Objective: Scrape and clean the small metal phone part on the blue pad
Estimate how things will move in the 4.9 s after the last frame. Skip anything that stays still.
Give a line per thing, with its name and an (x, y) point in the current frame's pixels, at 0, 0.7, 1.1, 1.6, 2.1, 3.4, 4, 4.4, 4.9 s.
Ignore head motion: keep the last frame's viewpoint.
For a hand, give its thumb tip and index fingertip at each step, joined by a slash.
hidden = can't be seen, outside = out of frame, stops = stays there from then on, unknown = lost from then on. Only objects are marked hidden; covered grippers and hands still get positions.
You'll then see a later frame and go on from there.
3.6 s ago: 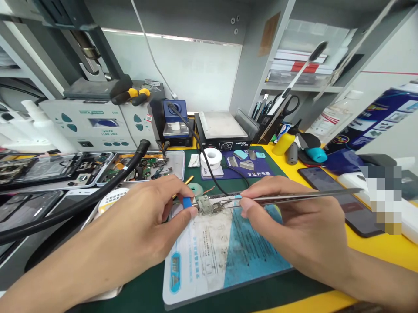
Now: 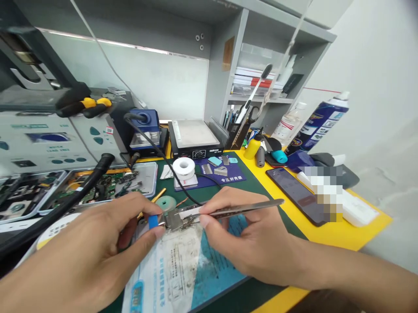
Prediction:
long metal tweezers: (234, 210) (242, 211) (240, 213) (238, 214) (235, 210) (235, 201) (235, 209) (234, 212) (239, 208)
right hand: (206, 218)/(201, 222) (203, 220)/(197, 226) (201, 223)/(195, 225) (201, 224)/(195, 224) (205, 219)/(200, 223) (205, 210)/(200, 221) (200, 217)/(194, 222) (199, 222)/(192, 225) (201, 216)/(196, 223)

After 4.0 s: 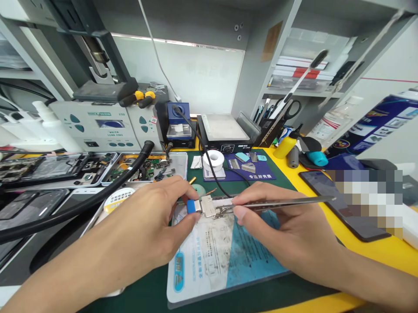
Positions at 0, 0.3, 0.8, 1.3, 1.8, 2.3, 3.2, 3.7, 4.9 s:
small metal phone part with blue tab: (207, 207) (207, 206) (207, 206) (207, 206) (206, 206) (206, 206) (211, 196) (216, 188) (219, 193)
long metal tweezers: (277, 204) (277, 207) (283, 203) (283, 200) (286, 196) (287, 198) (298, 194) (340, 202) (321, 212)
left hand: (196, 211)/(192, 207) (197, 210)/(194, 206) (202, 209)/(196, 208) (200, 206)/(195, 205) (201, 205)/(194, 205) (200, 206)/(193, 206) (198, 199)/(199, 192) (193, 193)/(204, 184) (195, 198)/(209, 186)
right hand: (237, 207)/(232, 210) (237, 211)/(231, 212) (239, 206)/(235, 211) (243, 202)/(239, 208) (249, 198)/(246, 206) (246, 199)/(242, 209) (258, 191)/(253, 202) (276, 198)/(277, 211) (257, 207)/(259, 215)

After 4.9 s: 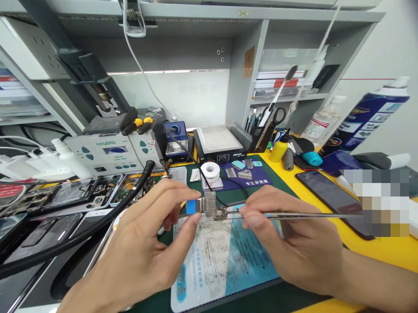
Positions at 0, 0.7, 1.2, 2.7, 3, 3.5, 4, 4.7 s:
long metal tweezers: (294, 216) (296, 214) (296, 210) (313, 240) (311, 240) (309, 250) (307, 249) (306, 255)
right hand: (242, 215)/(243, 222) (245, 213)/(245, 224) (248, 211)/(250, 222) (252, 223)/(246, 224) (253, 223)/(247, 224) (255, 224)/(245, 226) (256, 223)/(245, 227) (254, 226)/(242, 233)

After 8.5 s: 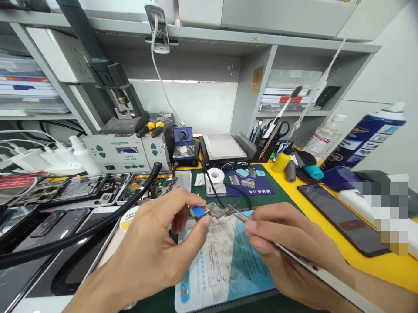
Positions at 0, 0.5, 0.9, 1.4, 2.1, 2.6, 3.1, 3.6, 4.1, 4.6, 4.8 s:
right hand: (258, 229)/(248, 235) (261, 228)/(252, 233) (262, 232)/(251, 235) (263, 230)/(252, 236) (263, 233)/(253, 239) (266, 235)/(259, 238) (265, 238)/(257, 238) (269, 238)/(257, 240) (268, 237)/(255, 239) (268, 236)/(255, 238) (268, 237)/(259, 239)

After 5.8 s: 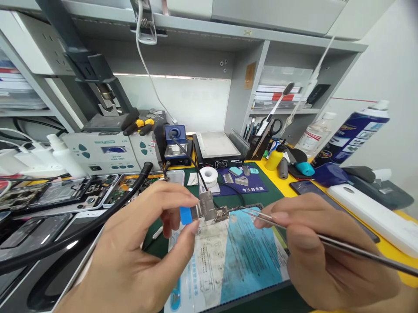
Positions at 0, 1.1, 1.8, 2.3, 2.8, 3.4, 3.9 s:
long metal tweezers: hidden (332, 225) (333, 232) stops
left hand: (183, 219)/(195, 207) (180, 223)/(184, 208) stops

